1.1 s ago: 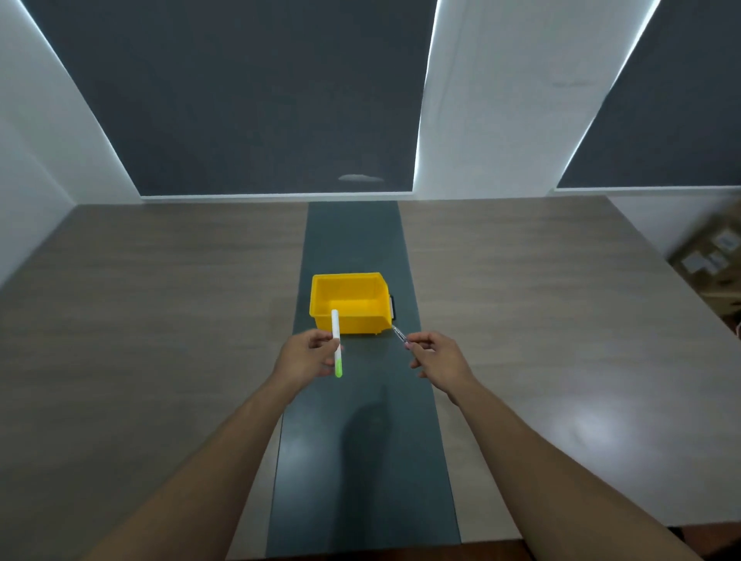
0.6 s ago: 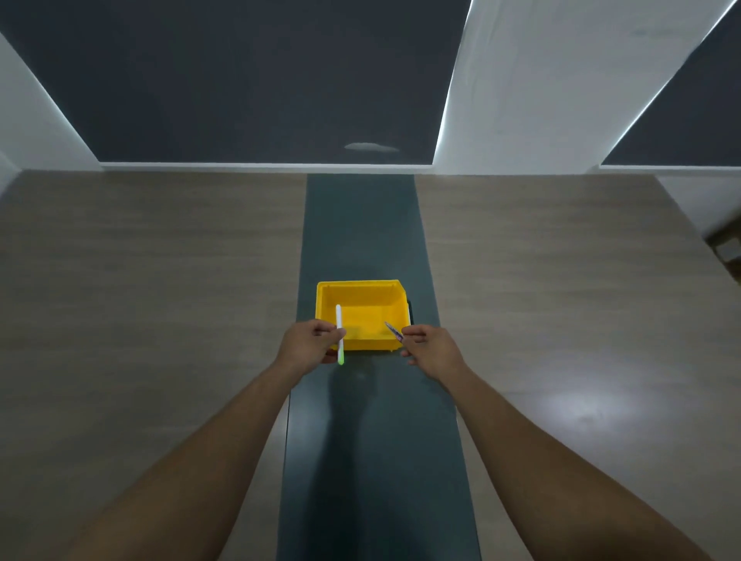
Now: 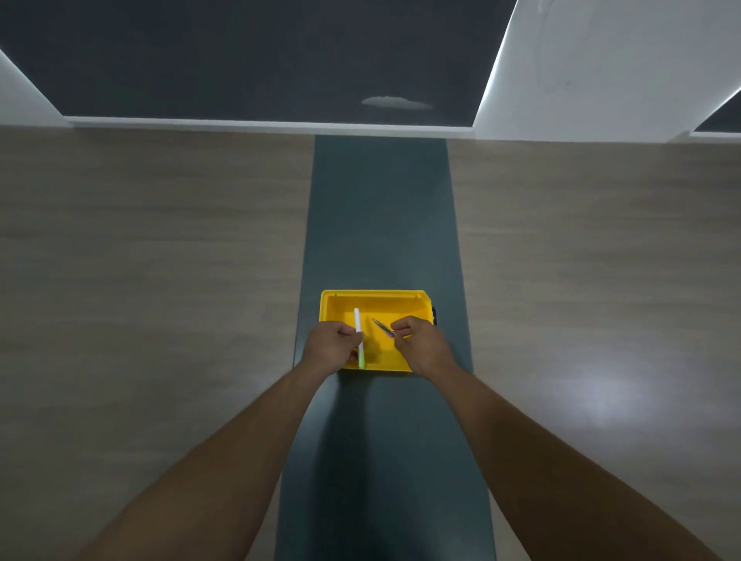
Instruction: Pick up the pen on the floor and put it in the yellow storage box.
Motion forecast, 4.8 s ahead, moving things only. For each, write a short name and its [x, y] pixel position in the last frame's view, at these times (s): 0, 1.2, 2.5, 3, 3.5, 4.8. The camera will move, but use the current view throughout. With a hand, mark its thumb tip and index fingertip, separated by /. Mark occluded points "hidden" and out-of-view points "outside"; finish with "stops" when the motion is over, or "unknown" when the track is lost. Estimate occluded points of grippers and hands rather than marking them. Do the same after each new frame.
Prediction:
white pen with green tip: [359, 338] [366, 435] hidden hidden hidden hidden
slim clear pen: [388, 331] [386, 434] hidden hidden hidden hidden
left hand: [362, 333]/[357, 337] [471, 520]/[471, 504] unknown
right hand: [397, 335]/[397, 327] [531, 557]/[537, 527] unknown

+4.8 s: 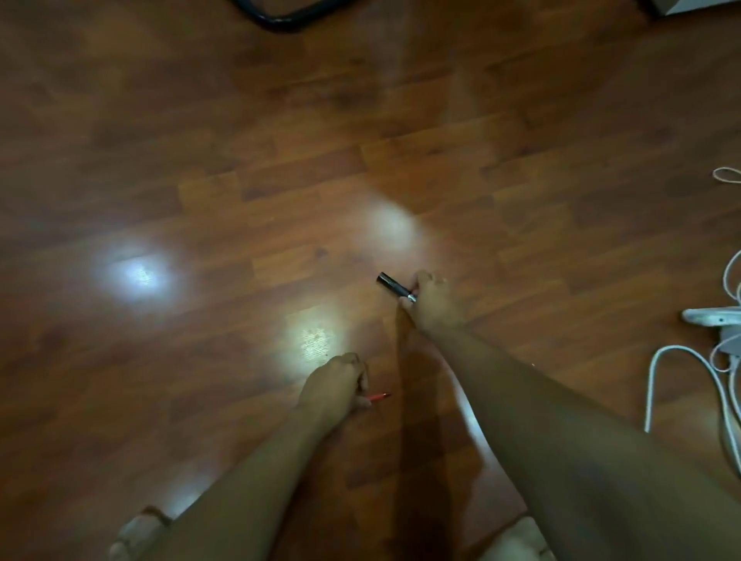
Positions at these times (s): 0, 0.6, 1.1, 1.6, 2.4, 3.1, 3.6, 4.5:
red pen: [366, 400] [302, 367] hidden hidden hidden hidden hidden hidden
black marker: [401, 290] [372, 234] hidden hidden hidden hidden hidden hidden
left hand: [364, 408]/[362, 390] [315, 364]/[307, 365] unknown
right hand: [402, 304]/[412, 292] [377, 255]/[391, 244] unknown

